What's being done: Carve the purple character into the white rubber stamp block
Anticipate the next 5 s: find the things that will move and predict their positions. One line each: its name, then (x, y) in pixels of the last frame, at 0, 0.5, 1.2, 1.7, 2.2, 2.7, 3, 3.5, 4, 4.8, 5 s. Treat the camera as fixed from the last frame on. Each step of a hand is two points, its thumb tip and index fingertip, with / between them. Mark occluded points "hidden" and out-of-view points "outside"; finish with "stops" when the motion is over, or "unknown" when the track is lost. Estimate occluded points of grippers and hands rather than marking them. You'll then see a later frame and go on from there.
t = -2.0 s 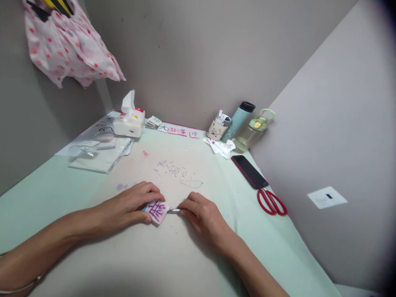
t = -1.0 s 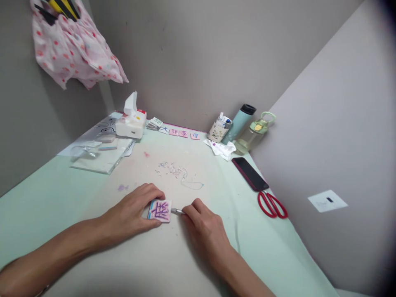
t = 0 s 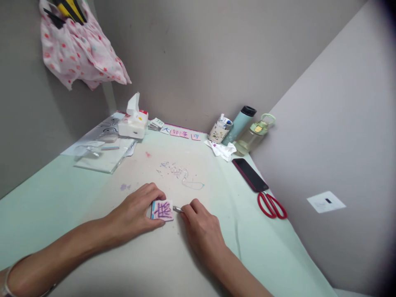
rubber stamp block with purple character: (163, 210) (162, 211) (165, 210) (167, 214) (168, 217) (168, 221) (170, 224) (170, 222) (168, 216) (162, 209) (163, 209)
silver craft knife: (180, 210) (181, 210) (183, 212) (185, 217) (192, 216) (188, 220) (190, 219) (210, 218) (196, 205) (181, 217) (181, 217)
left hand: (159, 217)/(163, 206) (160, 219)/(165, 206) (165, 219)/(168, 204) (165, 225)/(169, 207) (164, 224)/(171, 209) (163, 227)/(173, 213) (165, 234)/(175, 218) (167, 235)/(174, 215) (164, 225)/(172, 206) (160, 215)/(166, 201) (160, 216)/(165, 202)
right hand: (188, 213)/(183, 219) (188, 213)/(182, 215) (180, 213)/(183, 216) (182, 219)/(184, 219) (174, 221)/(188, 222) (180, 220)/(186, 229) (180, 223)/(189, 230) (193, 203)/(190, 204) (191, 206)/(184, 212) (186, 217)/(179, 221) (185, 217)/(179, 220)

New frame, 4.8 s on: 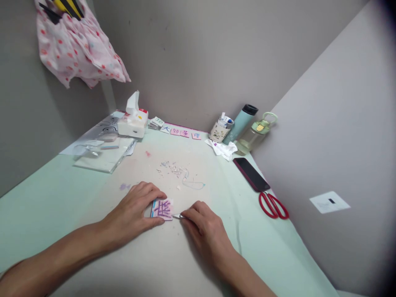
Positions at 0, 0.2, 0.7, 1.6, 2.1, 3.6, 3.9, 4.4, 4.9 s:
silver craft knife: (181, 217) (181, 217) (180, 215) (180, 211) stops

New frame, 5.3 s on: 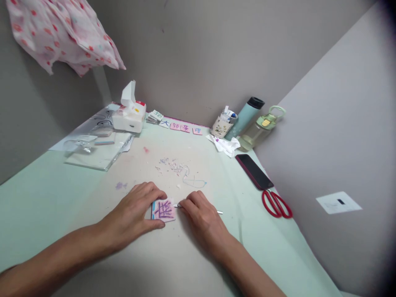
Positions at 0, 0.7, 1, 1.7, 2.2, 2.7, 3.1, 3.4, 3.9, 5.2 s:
rubber stamp block with purple character: (163, 210) (163, 210) (164, 209) (166, 212) (166, 211) (168, 214) (170, 223) (170, 222) (170, 225) (166, 217)
silver craft knife: (181, 206) (181, 207) (184, 208) (185, 209) (185, 209) (189, 201) (191, 213) (194, 210) (189, 214) (204, 206)
left hand: (158, 218)/(165, 202) (159, 217)/(164, 202) (162, 215)/(164, 201) (161, 219)/(166, 203) (163, 217)/(165, 203) (164, 220)/(173, 203) (163, 227)/(177, 213) (163, 225)/(176, 212) (162, 229)/(177, 217) (165, 230)/(167, 205)
right hand: (188, 207)/(180, 212) (189, 210)/(179, 212) (188, 208)/(182, 213) (192, 209)/(183, 210) (184, 210)/(186, 217) (189, 199)/(190, 208) (175, 218)/(186, 221) (184, 215)/(189, 223) (183, 219)/(191, 226) (201, 212)/(208, 218)

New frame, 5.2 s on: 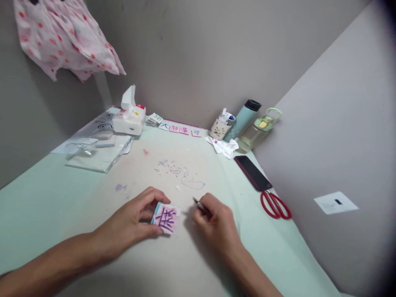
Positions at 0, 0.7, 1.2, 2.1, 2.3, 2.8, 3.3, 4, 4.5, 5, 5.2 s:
rubber stamp block with purple character: (165, 218) (160, 212) stops
silver craft knife: (202, 207) (188, 214) (182, 219) (178, 222) (178, 222) (177, 221) (178, 218) (190, 213) (182, 217) stops
left hand: (163, 231)/(166, 206) (154, 218)/(165, 200) stops
right hand: (199, 213)/(206, 219) (194, 216)/(189, 220) (193, 220)/(184, 225) (193, 232)/(180, 233) (192, 233)/(179, 235) (195, 228)/(179, 229) (190, 220)/(181, 226) (195, 213)/(187, 215) (192, 218)/(183, 224) stops

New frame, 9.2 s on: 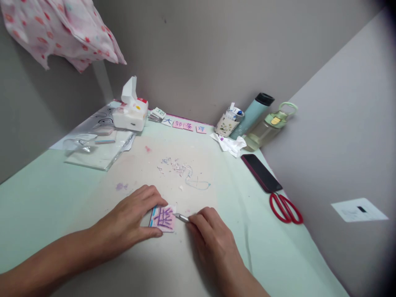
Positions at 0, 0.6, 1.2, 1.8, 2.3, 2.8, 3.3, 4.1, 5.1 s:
right hand: (194, 221)/(187, 224) (195, 221)/(187, 222) (195, 221)/(188, 222) (197, 221)/(189, 223) (207, 224)/(192, 227) (198, 223)/(186, 230) (199, 221)/(193, 231) (197, 225)/(187, 235) (190, 219)/(186, 222)

